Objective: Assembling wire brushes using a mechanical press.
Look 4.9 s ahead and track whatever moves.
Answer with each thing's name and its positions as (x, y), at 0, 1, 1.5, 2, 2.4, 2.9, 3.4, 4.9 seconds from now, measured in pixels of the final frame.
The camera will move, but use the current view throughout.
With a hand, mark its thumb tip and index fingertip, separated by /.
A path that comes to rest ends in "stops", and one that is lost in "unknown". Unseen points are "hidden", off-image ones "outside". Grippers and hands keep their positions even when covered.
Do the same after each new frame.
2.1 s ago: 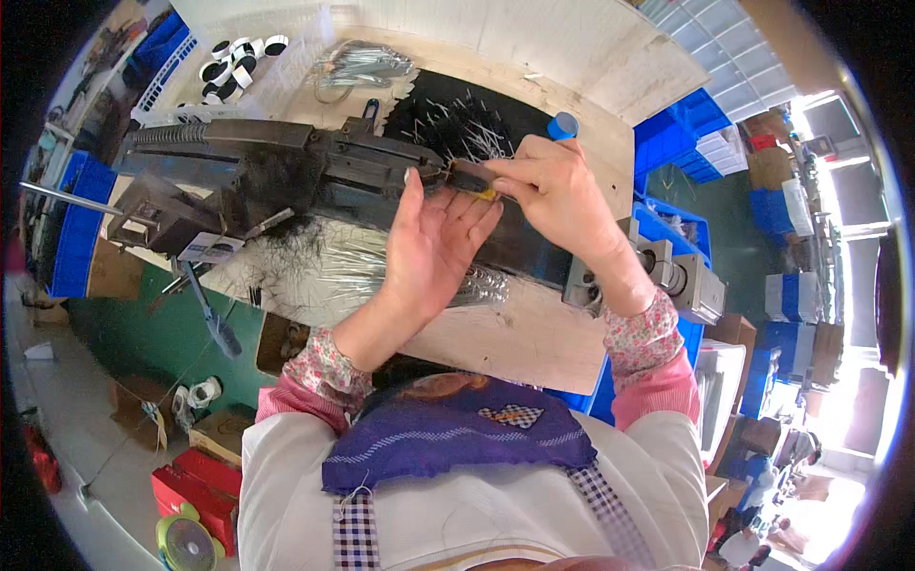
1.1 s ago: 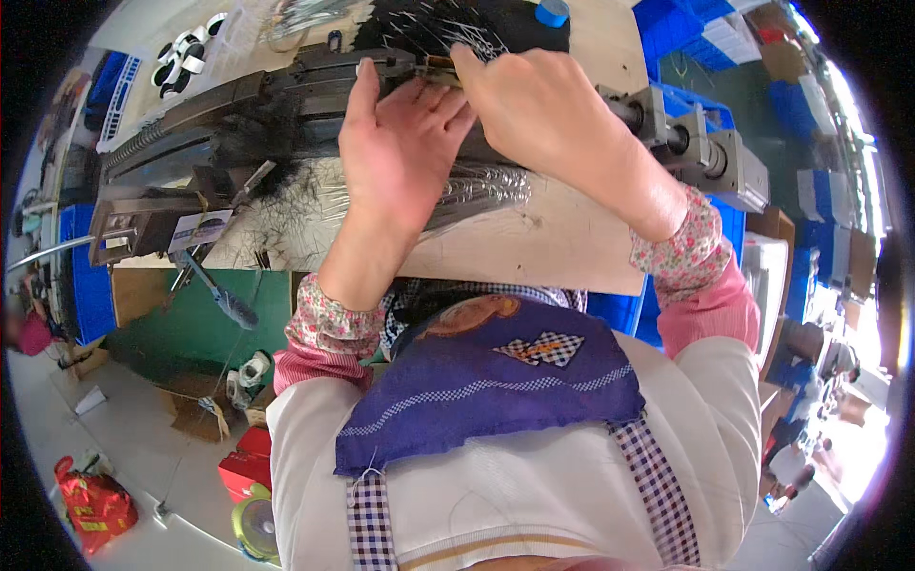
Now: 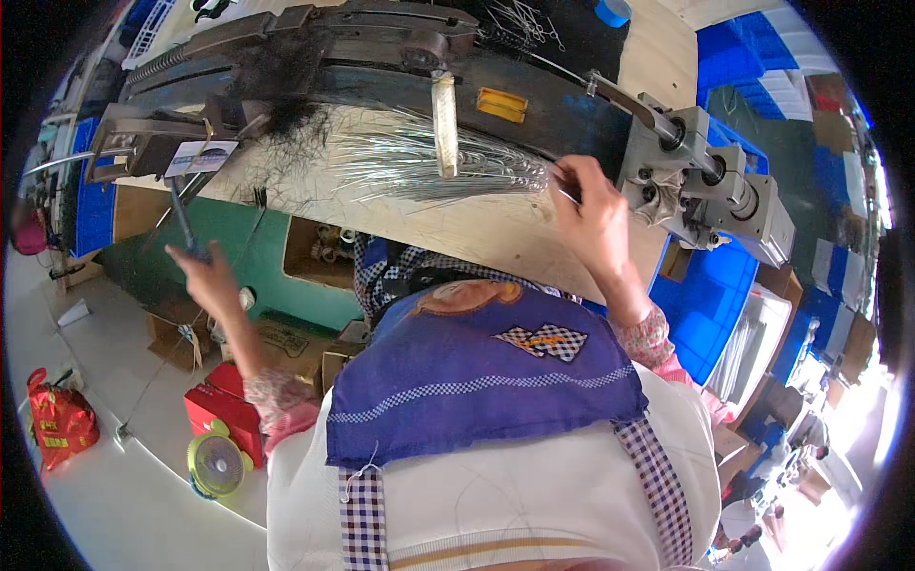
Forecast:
small yellow bristle tray: (502, 104) (502, 104) (502, 104) (502, 104) (502, 104) (506, 98) (526, 147) (502, 43)
flat metal comb plate: (566, 181) (535, 80) (508, 52) (481, 27) (485, 34) hidden hidden (522, 2)
silver clamp lever: (445, 126) (445, 126) (445, 126) (445, 126) (382, 87) (426, 105) stops
looped wire brush stem: (540, 60) (510, 54) hidden hidden hidden hidden hidden hidden
looped wire brush stem: hidden hidden (564, 81) (461, 14) (461, 16) (517, 43) stops
left hand: (213, 241)/(175, 246) (344, 69)/(361, 86) (556, 102)/(547, 110) (407, 88)/(419, 98) (401, 62)/(463, 84) (237, 133)/(274, 133) (258, 127)/(280, 130) (446, 29)/(538, 43)
right hand: (556, 183)/(564, 165) (565, 86)/(553, 67) (575, 61)/(574, 40) (470, 36)/(473, 20) (469, 43)/(466, 29) (525, 91)/(534, 85) (552, 152)/(556, 143) (536, 17)/outside

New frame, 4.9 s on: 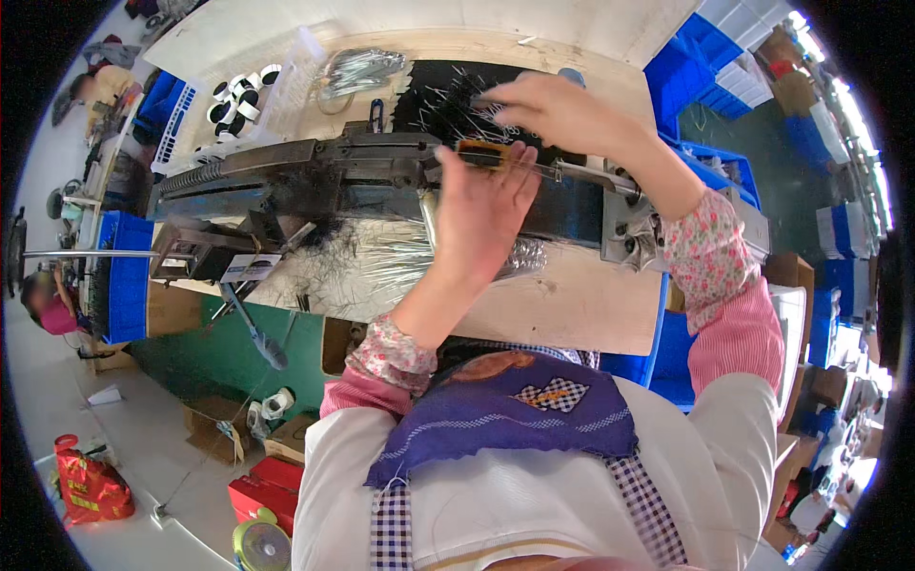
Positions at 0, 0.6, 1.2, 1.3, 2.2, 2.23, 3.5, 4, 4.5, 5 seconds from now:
small yellow bristle tray: (482, 153) (468, 159) (469, 157) (469, 155) (501, 201) stops
flat metal comb plate: (490, 108) (474, 146) (492, 114) (486, 129) (528, 255) (529, 258) (530, 167) (497, 110) (515, 162) (467, 144)
silver clamp lever: (429, 214) (429, 214) (429, 214) (429, 214) (429, 214) (429, 214) (429, 214) (429, 214) (429, 214) (343, 210)
looped wire brush stem: (515, 161) (515, 161) (515, 161) (515, 161) (515, 161) (515, 161) (481, 131) hidden hidden hidden
looped wire brush stem: hidden hidden hidden hidden hidden hidden (479, 195) (487, 176) (494, 160) (448, 143)
left hand: (436, 148)/(510, 142) (412, 160)/(477, 147) (401, 159)/(466, 157) (398, 158)/(460, 161) (469, 264)/(508, 228) (443, 285)/(459, 239) (506, 238)/(517, 254) (425, 273)/(441, 276) (476, 181)/(475, 177) (344, 175)/(375, 184)
right hand: (503, 120)/(490, 104) (500, 148)/(490, 140) (520, 121)/(514, 109) (517, 146)/(512, 131) (540, 260)/(530, 247) (546, 262)/(535, 249) (548, 171)/(531, 158) (519, 117)/(514, 108) (521, 172)/(519, 158) (458, 155)/(460, 141)

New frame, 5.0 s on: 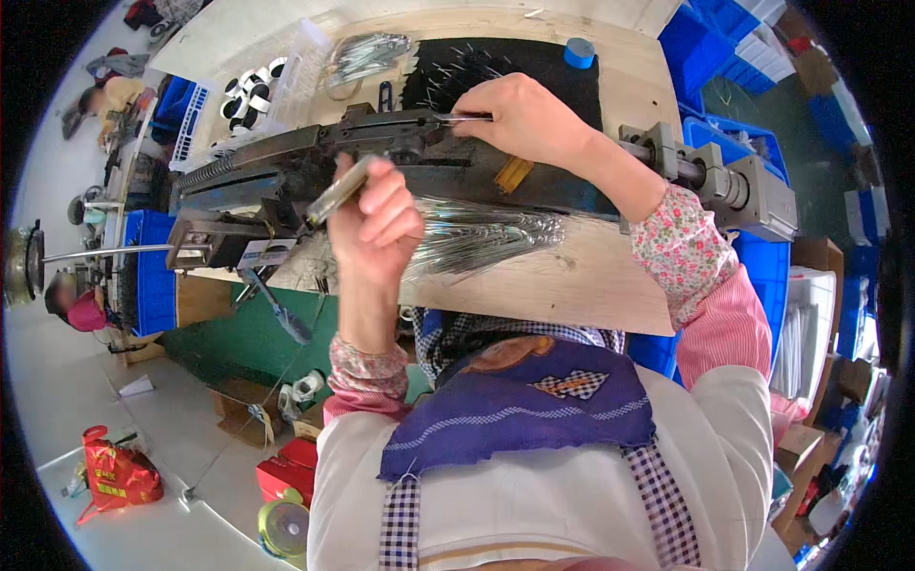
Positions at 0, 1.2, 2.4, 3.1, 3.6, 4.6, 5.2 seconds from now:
small yellow bristle tray: (513, 174) (611, 212) (477, 127) (470, 125) (471, 133) (510, 155) (509, 163)
flat metal comb plate: (469, 117) (638, 196) (522, 73) (472, 113) (457, 121) (535, 230) (549, 231)
silver clamp lever: (340, 190) (444, 209) stops
blue-handled lever: (293, 325) (293, 325) (293, 325) (293, 325) (293, 325) (293, 325) (242, 356)
looped wire brush stem: (446, 117) (489, 135) (512, 132) stops
left hand: (345, 157)/(370, 162) (552, 152)/(560, 175) (412, 125)/(497, 115) (402, 135)/(480, 117) (404, 132)/(481, 121) (498, 151)/(511, 147) (250, 343)/(214, 343)
right hand: (460, 129)/(461, 114) (607, 197)/(617, 185) (538, 86)/(519, 49) (504, 119)/(496, 112) (493, 116)/(483, 110) (544, 242)/(538, 226) (547, 245)/(546, 223)

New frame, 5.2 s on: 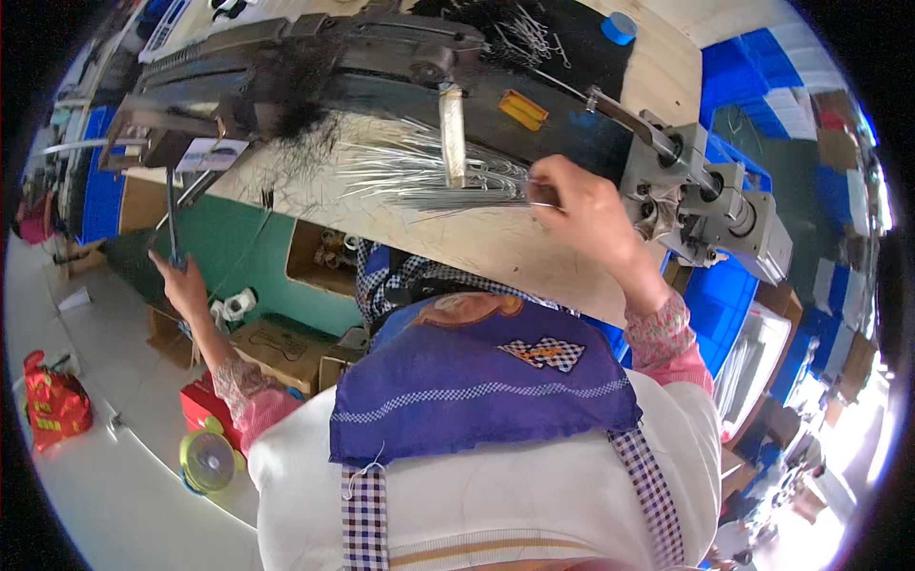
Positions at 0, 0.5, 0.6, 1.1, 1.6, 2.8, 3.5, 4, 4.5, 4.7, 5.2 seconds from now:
small yellow bristle tray: (523, 110) (523, 110) (523, 110) (523, 110) (523, 110) (523, 110) (568, 202) (623, 116) (526, 67) (524, 66) (520, 52)
flat metal comb plate: (542, 191) (691, 195) (684, 156) (547, 97) hidden (478, 67) (592, 192) (575, 110) (547, 29) (550, 38) (494, 75)
silver clamp lever: (453, 137) (453, 137) (453, 137) (453, 137) (453, 137) (425, 117) (433, 116) stops
blue-handled lever: (177, 266) (219, 249) stops
looped wire brush stem: (548, 76) (548, 76) (548, 76) (525, 55) hidden hidden hidden hidden hidden hidden hidden
looped wire brush stem: (479, 208) (562, 189) (468, 125) (331, 42) (569, 124) hidden (526, 72) (542, 73) (489, 51) (549, 77) (549, 77)
left hand: (188, 252)/(150, 250) (543, 237)/(552, 186) (475, 198)/(486, 202) (371, 71)/(408, 76) (548, 141)/(537, 151) (449, 137)/(447, 136) (375, 111)/(398, 124) (511, 67)/(521, 90) (502, 65)/(525, 99) (488, 52)/(560, 80) (448, 51)/(560, 68)
right hand: (535, 205)/(542, 182) (614, 145)/(613, 129) (613, 124)/(611, 103) (573, 99)/(553, 74) (570, 12)/outside (493, 68)/(487, 49) (571, 189)/(589, 188) (650, 117)/(639, 91) (533, 51)/(524, 49) (533, 59)/(522, 56) (551, 98)/(521, 50)

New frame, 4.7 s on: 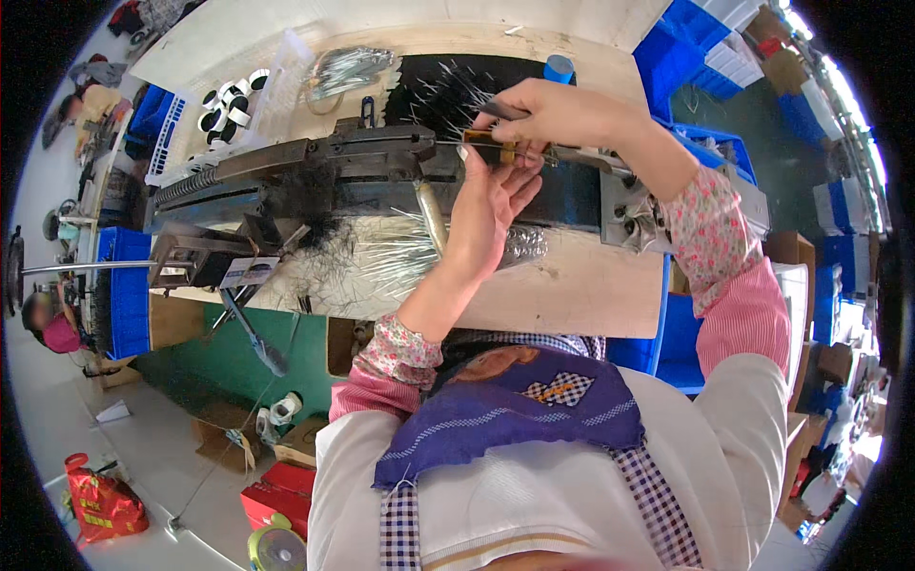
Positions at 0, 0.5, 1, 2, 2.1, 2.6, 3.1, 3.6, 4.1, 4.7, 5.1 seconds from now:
small yellow bristle tray: (490, 146) (485, 136) (470, 147) (449, 139) (451, 139) (499, 172) (502, 192) stops
flat metal comb plate: (503, 111) (470, 163) (470, 134) hidden hidden (526, 260) (503, 249) (658, 236) (521, 156) (508, 148) (500, 142)
blue-handled lever: (269, 355) (269, 355) (269, 355) (269, 355) (269, 355) (269, 355) (227, 363) (279, 356) stops
looped wire brush stem: (455, 141) (455, 141) (455, 141) (455, 141) (455, 141) (455, 141) (455, 141) (455, 141) (491, 147) hidden hidden
looped wire brush stem: hidden hidden hidden hidden hidden hidden (472, 283) (552, 261) (470, 208) (529, 197) (477, 139)
left hand: (459, 144)/(523, 146) (427, 151)/(519, 137) (400, 154)/(483, 137) (382, 158)/(442, 168) (391, 145)/(452, 158) (480, 174)/(499, 171) (236, 357)/(193, 361) (520, 327)/(483, 224) (483, 232)/(497, 254) (524, 212)/(524, 218) (458, 151)/(462, 143)
right hand: (496, 136)/(486, 134) (520, 167)/(483, 134) (490, 134)/(481, 127) (494, 164)/(491, 146) (487, 162)/(497, 156) (534, 265)/(535, 254) (501, 250)/(503, 240) (607, 222)/(608, 216) (538, 160)/(528, 149) (496, 95)/(490, 80) (498, 149)/(497, 136)

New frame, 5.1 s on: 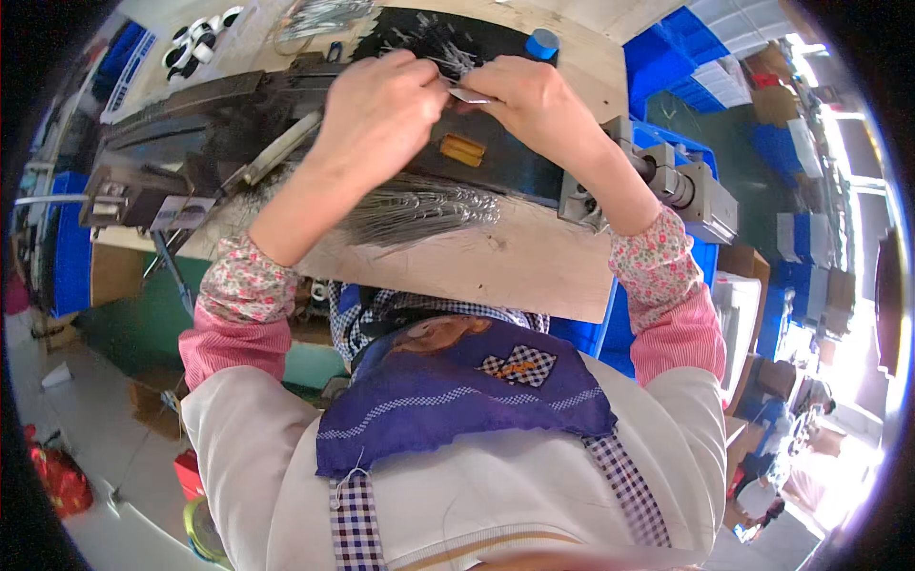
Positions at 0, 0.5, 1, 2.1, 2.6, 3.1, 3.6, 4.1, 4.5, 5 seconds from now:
small yellow bristle tray: (462, 150) (462, 150) (462, 150) (614, 171) (598, 135) (442, 92) (442, 97) (440, 100) (441, 94) (424, 88)
flat metal comb plate: (473, 96) (433, 87) (441, 122) (652, 168) (657, 149) (472, 71) (460, 79) (447, 88) (449, 81) hidden
silver clamp lever: (282, 147) (304, 128) (383, 166) (383, 166) (383, 166) (383, 166) hidden hidden hidden hidden
looped wire brush stem: (449, 89) (410, 83) (416, 93) (416, 93) (459, 104) (421, 93) (411, 91) stops
left hand: (426, 99)/(432, 92) (289, 93)/(350, 94) (354, 204)/(326, 159) (321, 136)/(344, 141) (485, 110)/(493, 127) (448, 104)/(464, 120) (373, 83)/(471, 94) (370, 100)/(452, 93) (366, 88)/(452, 87) (345, 91)/(429, 94)
right hand: (469, 102)/(471, 89) (422, 94)/(423, 80) (452, 121)/(447, 106) (616, 151)/(608, 162) (615, 138)/(606, 116) (463, 95)/(453, 93) (485, 59)/(469, 43) (472, 93)/(464, 80) (479, 90)/(472, 79) (469, 110)/(469, 92)

